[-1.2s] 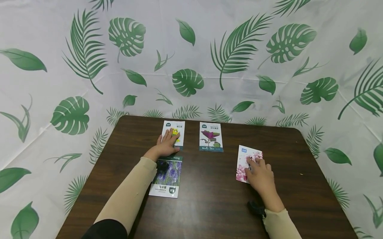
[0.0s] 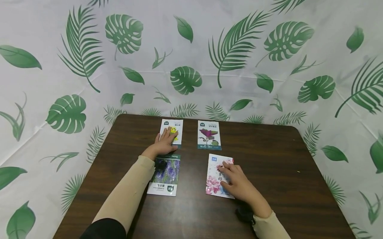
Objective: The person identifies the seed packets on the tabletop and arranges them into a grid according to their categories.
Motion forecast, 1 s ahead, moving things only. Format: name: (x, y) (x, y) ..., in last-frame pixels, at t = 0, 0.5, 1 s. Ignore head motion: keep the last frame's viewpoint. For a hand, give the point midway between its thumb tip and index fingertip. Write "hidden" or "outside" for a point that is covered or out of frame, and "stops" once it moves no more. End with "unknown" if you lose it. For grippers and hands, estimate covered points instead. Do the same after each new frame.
pink flower seed packet: (220, 176) (207, 176) (207, 176)
right hand: (221, 175) (211, 180) (211, 181)

